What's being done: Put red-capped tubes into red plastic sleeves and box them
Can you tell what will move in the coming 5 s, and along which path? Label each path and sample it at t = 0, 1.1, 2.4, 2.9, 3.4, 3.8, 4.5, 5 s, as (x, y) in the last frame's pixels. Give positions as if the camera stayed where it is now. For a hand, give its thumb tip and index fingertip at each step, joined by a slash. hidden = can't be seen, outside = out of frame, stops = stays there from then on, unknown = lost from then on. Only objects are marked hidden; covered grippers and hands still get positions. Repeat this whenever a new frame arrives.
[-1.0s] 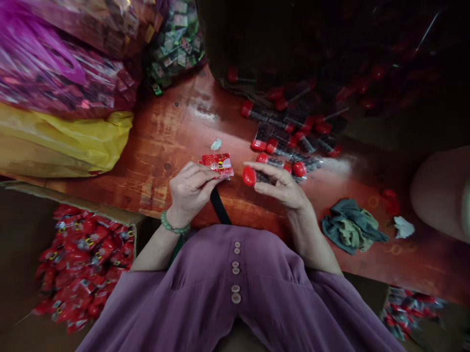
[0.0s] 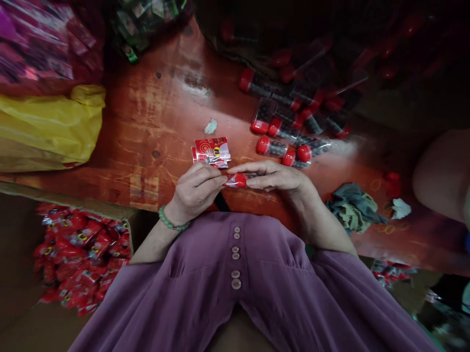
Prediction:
red-capped clear tube: (248, 181) (238, 171) (218, 172) (200, 181) hidden hidden hidden hidden
red plastic sleeve: (229, 181) (212, 163) (200, 158) (192, 175) hidden hidden hidden hidden
red-capped clear tube: (261, 117) (261, 117) (261, 117) (261, 117) (261, 117) (261, 117) (252, 126) (260, 158)
right hand: (246, 186)/(225, 173) (226, 184)/(221, 157) (220, 189)/(215, 162) (202, 205)/(209, 192) (220, 168)/(215, 157) (221, 168)/(214, 168) (255, 129)/(241, 120) (258, 145)/(250, 138)

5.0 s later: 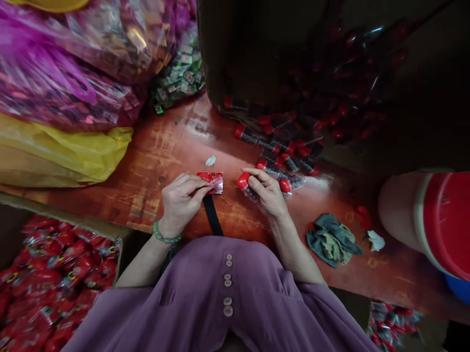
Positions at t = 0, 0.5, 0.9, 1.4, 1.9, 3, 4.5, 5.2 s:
red-capped clear tube: (248, 187) (240, 209) (235, 204) (233, 204) (218, 201) (232, 206) (233, 213) (226, 209)
red plastic sleeve: (211, 183) (219, 199) (219, 202) (223, 202) (204, 190) (210, 196) (225, 200) (214, 199)
left hand: (210, 184)/(211, 184) (214, 200)/(218, 203) (219, 205)/(225, 197) (223, 207)/(232, 201) (206, 200)/(212, 206) (226, 206)/(225, 205) (233, 222)/(231, 212) (222, 207)/(220, 205)
right hand: (246, 177)/(241, 171) (231, 195)/(225, 193) (228, 193)/(226, 194) (226, 191)/(229, 191) (226, 199)/(221, 196) (228, 208)/(225, 196) (233, 221)/(235, 200) (222, 219)/(225, 197)

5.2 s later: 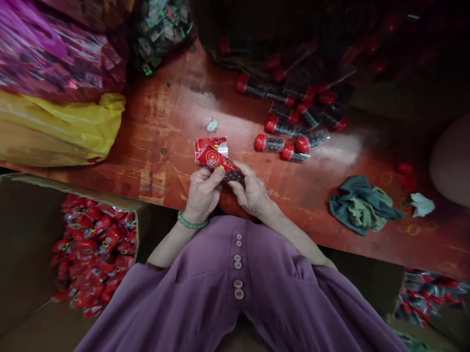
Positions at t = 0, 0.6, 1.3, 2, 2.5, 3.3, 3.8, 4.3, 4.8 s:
red-capped clear tube: (231, 171) (232, 173) (231, 171) (222, 176) hidden hidden hidden hidden hidden
red plastic sleeve: (217, 162) (218, 160) (215, 159) (217, 173) hidden hidden hidden hidden hidden
red-capped clear tube: (269, 144) (269, 144) (269, 144) (269, 144) (269, 144) (269, 144) (264, 144) (262, 146) (248, 175)
red plastic sleeve: hidden hidden hidden hidden (209, 149) (215, 143) (214, 147) (215, 148) (225, 168)
left hand: (226, 167)/(225, 169) (226, 162)/(225, 167) (222, 162)/(226, 165) (229, 182)/(235, 180) unknown
right hand: (229, 185)/(229, 160) (233, 181)/(229, 157) (229, 179)/(228, 165) (220, 200)/(237, 186) (222, 162)/(217, 150) (225, 161)/(218, 160) (260, 151)/(259, 137) (267, 137)/(260, 130) (242, 173)/(235, 159)

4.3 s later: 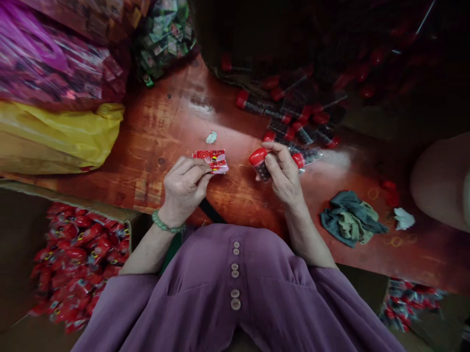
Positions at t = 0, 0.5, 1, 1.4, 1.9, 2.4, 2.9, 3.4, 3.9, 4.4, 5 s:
red-capped clear tube: (260, 163) (245, 193) (244, 194) (243, 194) (241, 191) (224, 185) (223, 184) (221, 180) (228, 185) (228, 186) (237, 190)
red plastic sleeve: (214, 163) (223, 184) (227, 192) (227, 194) (224, 184) (205, 179) (208, 174) (204, 173) (206, 176) (200, 177) (213, 173)
left hand: (211, 170)/(213, 173) (219, 190)/(221, 189) (225, 198)/(228, 196) (230, 196)/(234, 191) (228, 200)/(216, 172) (212, 181)/(221, 189) (217, 181)/(220, 191) (215, 173)/(220, 181) (223, 177)/(222, 178) (216, 175)/(216, 172) (234, 179)/(232, 179)
right hand: (265, 156)/(258, 147) (241, 191)/(234, 175) (238, 189)/(231, 185) (233, 189)/(230, 184) (232, 182)/(228, 178) (221, 190)/(214, 176) (219, 190)/(221, 174) (222, 188)/(218, 173) (223, 196)/(220, 175) (222, 197)/(222, 172) (227, 198)/(232, 174)

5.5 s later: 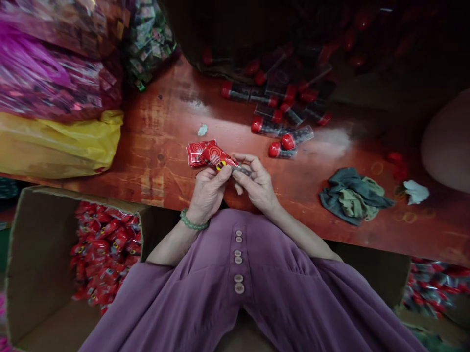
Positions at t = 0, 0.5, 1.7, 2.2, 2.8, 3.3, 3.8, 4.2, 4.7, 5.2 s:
red-capped clear tube: (236, 166) (233, 170) (116, 222) hidden hidden hidden hidden hidden hidden hidden
red plastic sleeve: (218, 156) (217, 156) (101, 223) hidden hidden hidden hidden hidden hidden hidden
red-capped clear tube: (282, 152) (282, 152) (282, 152) (282, 152) (280, 152) (257, 159) (256, 167) (247, 164) (230, 169) (236, 179)
red plastic sleeve: hidden hidden (200, 152) (204, 153) (204, 155) (204, 151) (205, 150) (202, 155) (210, 174) (214, 182)
left hand: (233, 165)/(234, 170) (225, 163)/(227, 165) (129, 224)/(129, 224) (190, 181)/(186, 163) (206, 164)/(206, 163) (202, 158)/(206, 160) (201, 158)/(204, 159) (205, 162)/(206, 163) (212, 173)/(210, 175) (219, 178)/(220, 180)
right hand: (232, 172)/(232, 158) (234, 180)/(229, 160) (203, 185)/(203, 167) (214, 163)/(206, 162) (278, 157)/(278, 146) (249, 165)/(248, 153) (254, 158)/(250, 149) (244, 162)/(243, 148) (228, 176)/(216, 161) (228, 189)/(218, 176)

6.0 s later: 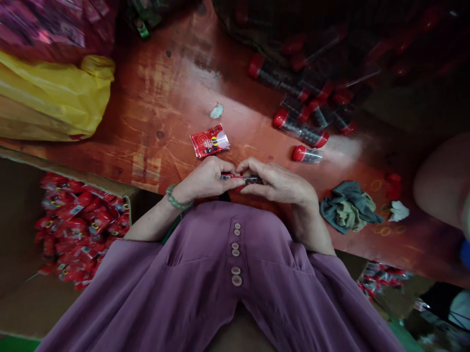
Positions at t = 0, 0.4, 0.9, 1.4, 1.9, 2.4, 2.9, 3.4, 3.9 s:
red-capped clear tube: (249, 180) (255, 163) (246, 159) (246, 161) (254, 170) (238, 181) (226, 177) (215, 178) (59, 233)
red plastic sleeve: (231, 177) (228, 154) (224, 144) (225, 144) (232, 150) (223, 160) (214, 161) (215, 168) (38, 240)
left hand: (246, 181)/(242, 185) (232, 162)/(233, 162) (241, 151)/(239, 155) (242, 149)/(237, 153) (257, 164)/(249, 166) (240, 168)/(238, 171) (236, 167)/(235, 170) (222, 181)/(230, 183) (75, 237)/(60, 224)
right hand: (239, 191)/(237, 177) (245, 168)/(243, 156) (245, 169)/(240, 153) (244, 171)/(241, 149) (245, 172)/(244, 144) (241, 189)/(241, 165) (238, 183)/(238, 165) (224, 188)/(228, 168) (194, 213)/(189, 191)

